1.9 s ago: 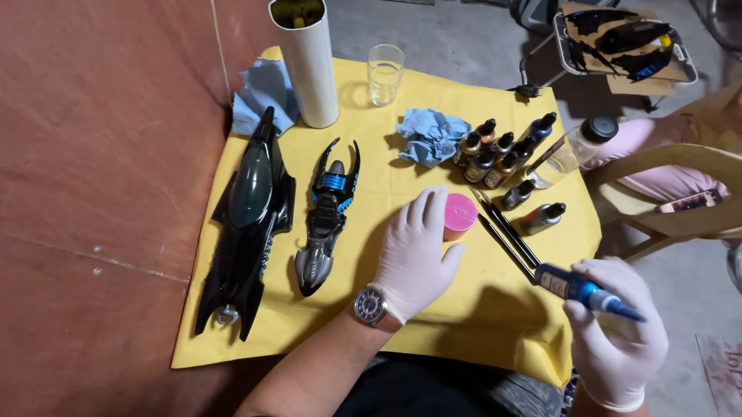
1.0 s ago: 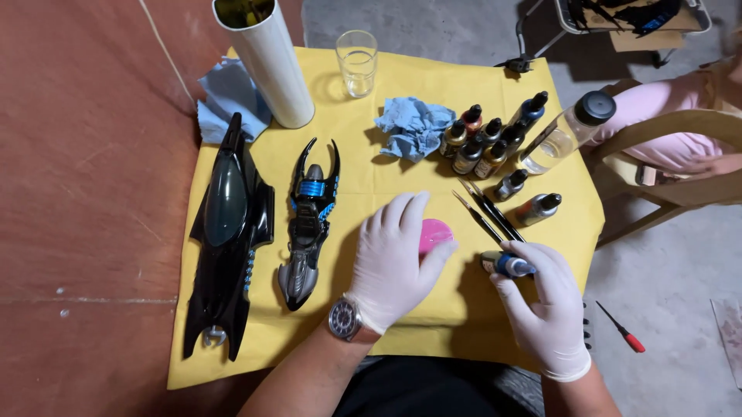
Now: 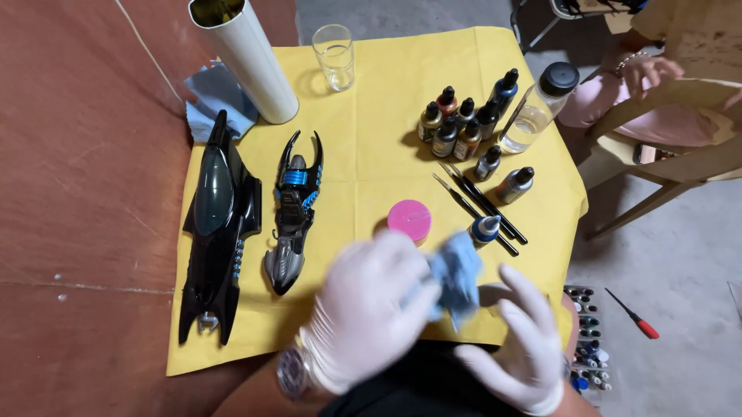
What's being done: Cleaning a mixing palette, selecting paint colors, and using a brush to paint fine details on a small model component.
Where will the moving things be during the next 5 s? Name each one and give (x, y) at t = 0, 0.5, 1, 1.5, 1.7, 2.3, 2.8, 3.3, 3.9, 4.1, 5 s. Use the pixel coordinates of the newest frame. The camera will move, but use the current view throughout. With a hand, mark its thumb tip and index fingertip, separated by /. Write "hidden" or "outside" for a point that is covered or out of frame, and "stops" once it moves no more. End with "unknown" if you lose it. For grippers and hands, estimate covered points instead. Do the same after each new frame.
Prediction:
pink plastic cap palette: (408, 221) (416, 227) (417, 258) (428, 265) (430, 265) (427, 264) (383, 224) (377, 229) (391, 222) (413, 201) (419, 199)
crumpled blue paper towel: (454, 278) (455, 298) (434, 280) (446, 291) (449, 298) (448, 291) (460, 301) (464, 308) (463, 309) (461, 308) (413, 138)
left hand: (430, 270)/(410, 276) (424, 250)/(396, 192) (408, 270)/(414, 231) (416, 273)/(427, 240) (426, 274)/(427, 237) (424, 277)/(426, 238) (375, 233)/(371, 197) (345, 223)/(378, 212) (376, 226)/(376, 200) (423, 219)/(392, 167) (370, 164)/(385, 147)
right hand: (470, 344)/(506, 302) (474, 303)/(469, 280) (442, 292)/(426, 260) (448, 297)/(440, 270) (452, 301)/(442, 273) (451, 299)/(435, 267) (470, 301)/(458, 282) (478, 302)/(470, 288) (478, 300)/(472, 286) (468, 302)/(476, 286) (510, 295)/(534, 269)

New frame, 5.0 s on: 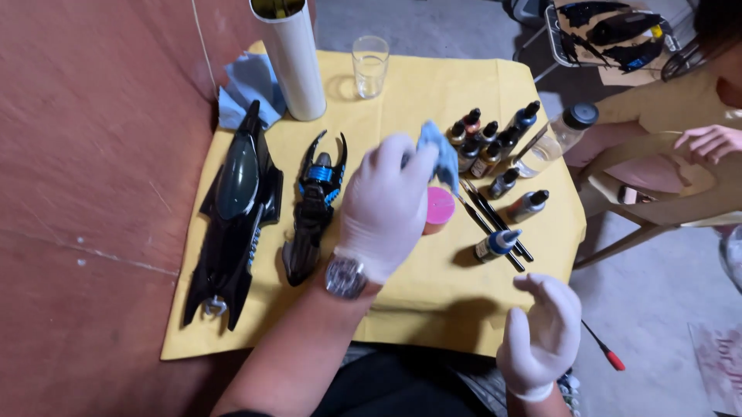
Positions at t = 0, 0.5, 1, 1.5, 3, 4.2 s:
blue paint dropper bottle: (497, 244) (501, 245) (631, 319) (608, 314) (616, 348) (585, 325)
crumpled blue paper towel: (439, 153) (412, 145) stops
left hand: (407, 170)/(424, 156) (439, 194)/(438, 168) (435, 298)/(438, 301) (437, 296)/(446, 293) (433, 299)/(441, 296) (243, 94)/(253, 73)
right hand: (521, 307)/(547, 284) (487, 257)/(520, 215) (648, 284)/(667, 265) (597, 318)/(637, 297) (644, 347)/(598, 301) (588, 340)/(613, 307)

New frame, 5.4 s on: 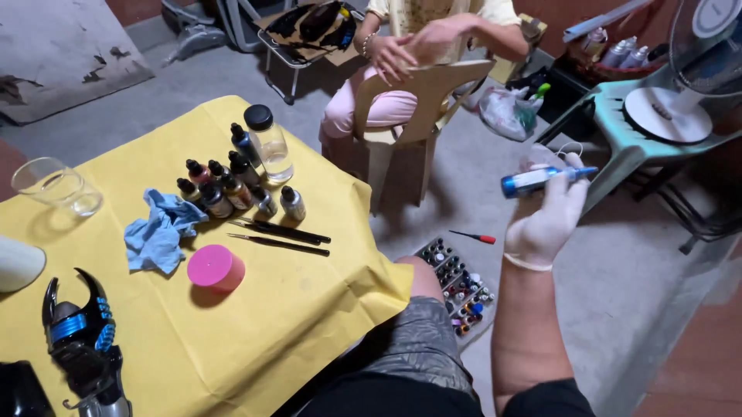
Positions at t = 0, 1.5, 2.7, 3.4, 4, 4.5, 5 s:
blue paint dropper bottle: (543, 180) (366, 297) (371, 288) (357, 292) (374, 311) (369, 313) (353, 296)
left hand: outside (253, 327)/(259, 335) (261, 324)/(271, 328) (262, 325)/(271, 328) (263, 325)/(272, 327) (261, 325)/(268, 332) (260, 327)/(268, 335)
right hand: (558, 172)/(564, 156) (367, 278)/(341, 261) (377, 288)/(372, 261) (364, 297)/(364, 271) (359, 303)/(352, 276) (370, 288)/(345, 278) (362, 299)/(357, 270)

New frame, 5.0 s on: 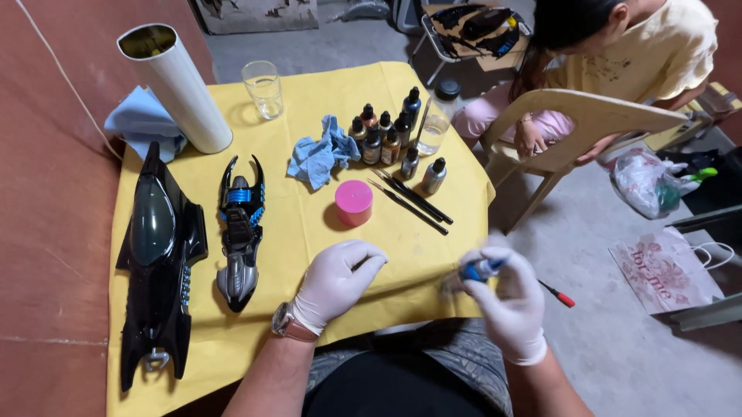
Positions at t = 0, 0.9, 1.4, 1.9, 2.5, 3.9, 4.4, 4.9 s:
blue paint dropper bottle: (473, 273) (483, 269) (519, 300) (483, 278) (489, 289) (494, 301) (463, 276) (467, 290)
right hand: (483, 279)/(485, 253) (497, 273)/(504, 254) (483, 274)/(499, 258) (507, 267)/(495, 255) (509, 269)/(484, 248) (470, 287)/(485, 260) (472, 285)/(479, 261) (465, 288)/(471, 262)

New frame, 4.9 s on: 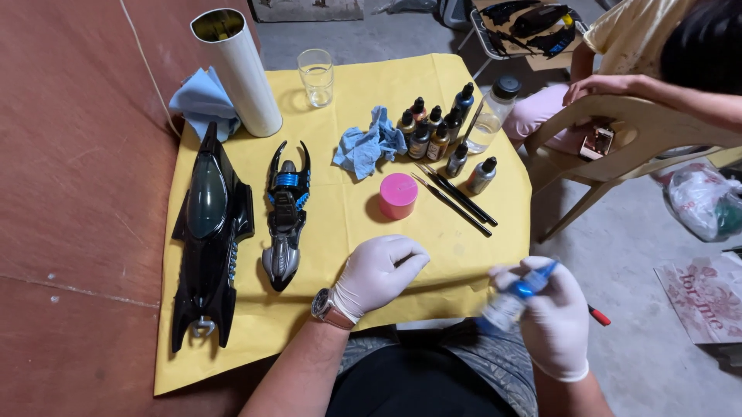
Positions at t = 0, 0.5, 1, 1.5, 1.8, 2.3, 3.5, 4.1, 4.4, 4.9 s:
blue paint dropper bottle: (515, 297) (503, 292) (505, 290) (505, 304) (500, 290) (526, 311) (511, 305) (499, 275) (490, 276) (479, 276)
left hand: (422, 256)/(420, 269) (422, 255)/(420, 267) (424, 256)/(421, 268) (424, 257)/(421, 269) (423, 256)/(422, 267) (424, 256)/(422, 268) (424, 255)/(420, 269) (437, 267)/(445, 250) (472, 304)/(469, 255) (459, 293)/(461, 261)
right hand: (513, 294)/(521, 268) (525, 295)/(514, 269) (512, 288)/(517, 271) (528, 286)/(514, 273) (511, 288)/(515, 270) (512, 281)/(513, 268) (502, 292)/(511, 270) (513, 280)/(524, 251) (508, 282)/(514, 255) (506, 280)/(495, 252)

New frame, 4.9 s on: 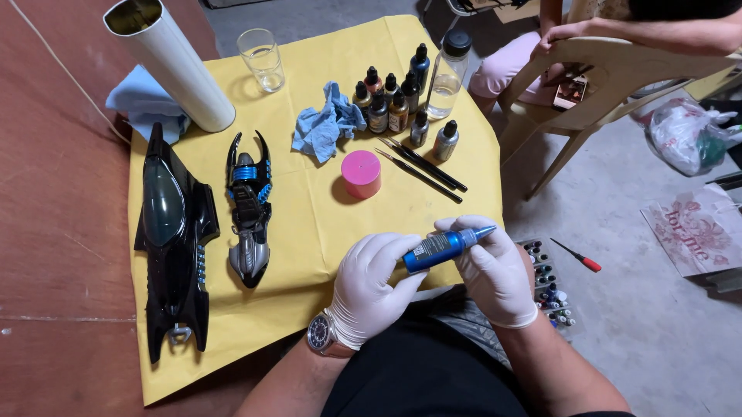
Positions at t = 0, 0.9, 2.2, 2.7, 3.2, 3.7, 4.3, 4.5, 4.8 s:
blue paint dropper bottle: (444, 248) (520, 247) (445, 285) (490, 224) (425, 272) (519, 195) (488, 220) (425, 257) (425, 250)
left hand: (425, 267)/(420, 236) (382, 238)/(384, 222) (387, 241)/(386, 223) (389, 242)/(387, 226) (390, 241)/(387, 225) (392, 242)/(388, 228) (392, 241)/(389, 226) (394, 240)/(392, 224) (392, 236)/(391, 220)
right hand: (472, 248)/(461, 220) (574, 215)/(540, 206) (484, 256)/(465, 243) (508, 218)/(485, 209) (459, 250)/(446, 238) (543, 195)/(521, 183) (523, 216)/(499, 202) (471, 231)/(458, 221) (463, 232)/(448, 223)

